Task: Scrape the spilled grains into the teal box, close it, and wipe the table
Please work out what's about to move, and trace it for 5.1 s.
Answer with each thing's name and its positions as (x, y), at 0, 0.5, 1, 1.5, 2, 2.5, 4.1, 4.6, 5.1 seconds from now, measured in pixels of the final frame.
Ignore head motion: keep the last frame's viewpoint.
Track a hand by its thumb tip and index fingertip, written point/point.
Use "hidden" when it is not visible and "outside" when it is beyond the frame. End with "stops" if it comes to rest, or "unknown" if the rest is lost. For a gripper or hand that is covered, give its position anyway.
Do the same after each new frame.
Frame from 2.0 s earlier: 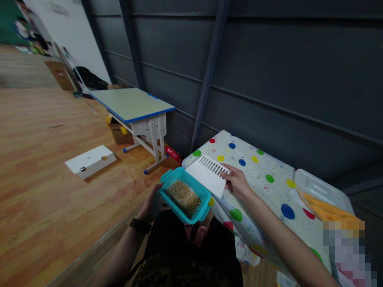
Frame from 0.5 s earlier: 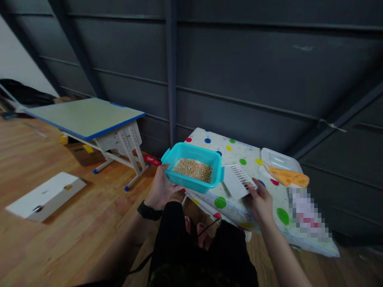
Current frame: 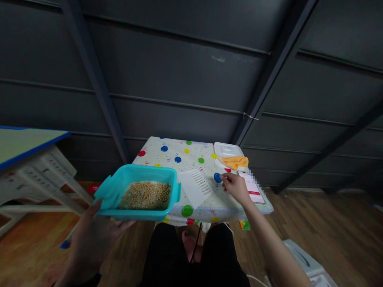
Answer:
teal plastic box: (158, 171) (170, 157) (179, 149) (176, 151) (176, 151) (176, 155) (179, 155) (223, 143) (230, 147)
white lid with teal handle: (229, 151) (229, 149) (224, 140) (210, 127) (180, 123) (176, 140) (179, 143) (225, 134) (232, 139)
right hand: (220, 174)/(219, 177) (217, 155)/(216, 153) (215, 151)/(213, 149) (203, 143)/(202, 142) (197, 128)/(201, 132) (192, 147)/(191, 150) (195, 145)/(193, 144) (237, 137)/(235, 137) (243, 142)/(242, 142)

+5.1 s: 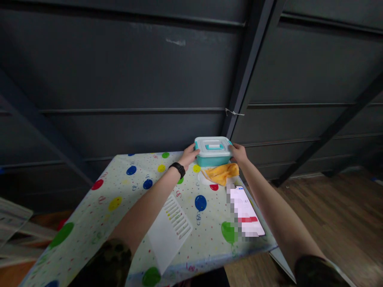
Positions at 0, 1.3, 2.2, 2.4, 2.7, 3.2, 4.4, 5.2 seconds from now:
white slotted scraper: (169, 230) (165, 212) (216, 146) stops
orange cloth: (221, 173) (221, 173) (221, 173) (221, 173) (215, 176) (194, 198) (105, 172) (78, 204)
left hand: (200, 150)/(201, 144) (150, 200)/(147, 204) (158, 239)/(160, 241) (157, 240)/(159, 243) (158, 242)/(159, 246) (166, 240)/(166, 210) (110, 269)/(117, 240) (76, 254)/(70, 232)
right hand: (229, 146)/(229, 145) (180, 227)/(191, 206) (234, 150)/(235, 146) (233, 160)/(230, 154) (226, 179)/(218, 177) (207, 169)/(204, 169) (100, 181)/(115, 169) (75, 219)/(91, 199)

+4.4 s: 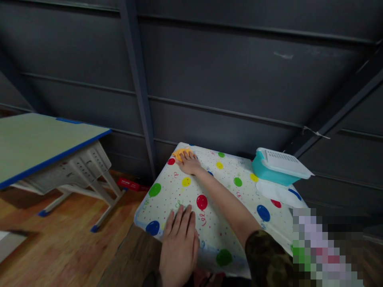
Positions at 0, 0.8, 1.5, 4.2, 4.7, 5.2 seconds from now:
orange cloth: (181, 154) (172, 172) (238, 165) (255, 207) (326, 234) (237, 202)
smartphone: (320, 247) (320, 247) (320, 247) hidden (166, 198) hidden
left hand: (193, 233)/(197, 212) (169, 209)/(165, 190) (171, 210)/(164, 193) unknown
right hand: (176, 160)/(182, 154) (168, 182)/(172, 171) (238, 169)/(236, 169) (247, 217)/(247, 201) (332, 248)/(324, 234) (241, 213)/(239, 196)

